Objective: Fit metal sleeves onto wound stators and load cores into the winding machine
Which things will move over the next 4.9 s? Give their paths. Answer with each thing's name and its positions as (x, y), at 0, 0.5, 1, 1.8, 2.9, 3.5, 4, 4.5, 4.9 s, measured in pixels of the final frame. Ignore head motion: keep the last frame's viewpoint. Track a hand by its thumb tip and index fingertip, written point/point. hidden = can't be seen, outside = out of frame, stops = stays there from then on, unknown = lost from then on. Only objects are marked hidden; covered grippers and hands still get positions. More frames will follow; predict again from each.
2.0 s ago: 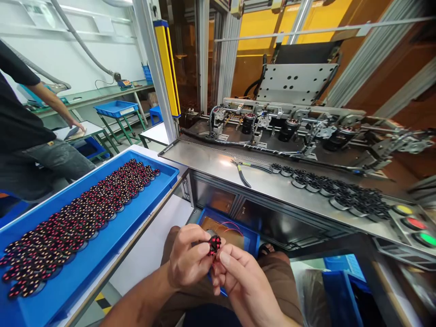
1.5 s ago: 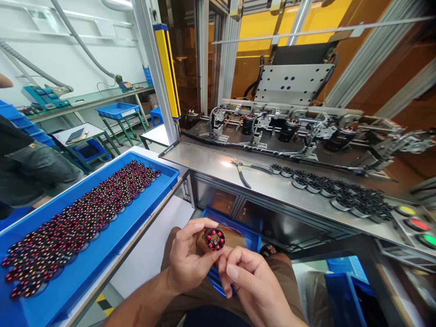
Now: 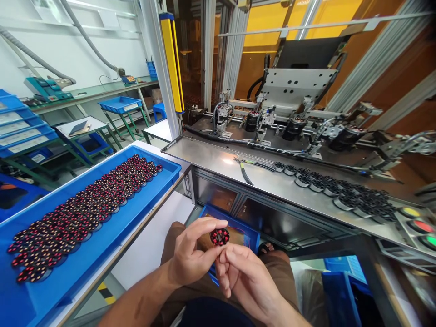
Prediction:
red-wound stator with metal sleeve: (219, 237) (219, 234) (226, 244) (225, 248) (229, 249) (227, 250) (222, 249) (221, 249) (225, 254)
left hand: (220, 245)/(214, 227) (224, 251)/(212, 216) (232, 267)/(221, 218) (236, 263)/(234, 235) (238, 265)/(236, 236) (230, 257)/(233, 237) (226, 258)/(231, 236) (227, 261)/(229, 234) (229, 266)/(236, 240)
right hand: (227, 252)/(222, 265) (229, 288)/(233, 301) (238, 245)/(246, 269) (238, 263)/(238, 267) (252, 260)/(252, 272) (247, 243)/(243, 254) (242, 238)/(238, 244) (241, 252)/(241, 260) (246, 251)/(245, 261)

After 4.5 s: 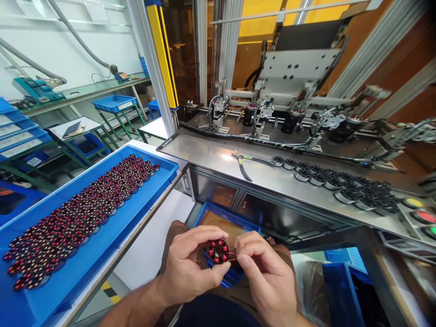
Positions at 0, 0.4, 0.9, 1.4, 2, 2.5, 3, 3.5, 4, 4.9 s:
red-wound stator with metal sleeve: (218, 252) (223, 257) (222, 258) (231, 264) (236, 267) (236, 261) (237, 245) (237, 256) (236, 252) (235, 268)
left hand: (225, 263)/(226, 236) (228, 269)/(233, 242) (224, 273)/(235, 245) (235, 290)/(245, 257) (246, 300)/(247, 255) (251, 291)/(234, 240) (225, 253)/(238, 240) (234, 291)/(224, 242) (244, 285)/(236, 249) (224, 286)/(235, 248)
right hand: (239, 254)/(240, 262) (245, 253)/(244, 264) (245, 264)/(240, 265) (250, 286)/(246, 259) (256, 280)/(250, 283) (254, 265)/(249, 271) (256, 252)/(251, 259) (255, 250)/(251, 262) (254, 252)/(251, 269) (252, 267)/(248, 275)

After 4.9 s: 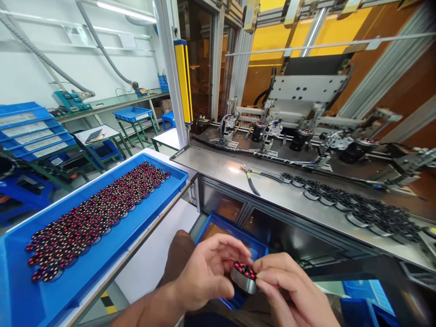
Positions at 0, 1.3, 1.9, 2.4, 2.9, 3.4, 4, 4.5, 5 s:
red-wound stator with metal sleeve: (244, 277) (247, 255) (251, 258) (250, 257) (247, 252) (253, 265) (249, 263) (249, 270) (227, 256)
left hand: (234, 292)/(244, 259) (247, 282)/(241, 250) (253, 291)/(250, 247) (256, 280)/(251, 249) (251, 282)/(242, 252) (258, 297)/(253, 249) (254, 283)/(256, 252) (244, 281)/(263, 264) (226, 270)/(234, 251)
right hand: (261, 278)/(257, 285) (276, 261)/(271, 273) (281, 257)/(279, 273) (278, 257)/(276, 272) (263, 269)/(246, 279) (259, 273)/(262, 256) (267, 271)/(267, 285) (264, 289)/(270, 291) (255, 196)/(258, 188)

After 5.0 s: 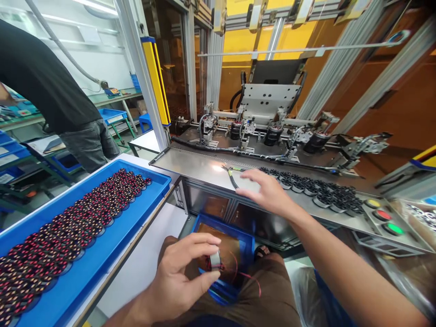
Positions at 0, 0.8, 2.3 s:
red-wound stator with metal sleeve: (214, 260) (199, 242) (221, 256)
green and black cutting pliers: (232, 174) (249, 212) (245, 294)
left hand: (213, 274)/(220, 254) (204, 253)/(201, 231) (220, 263)/(225, 251)
right hand: (236, 193)/(239, 186) (249, 224)/(241, 207) (247, 305)/(236, 270)

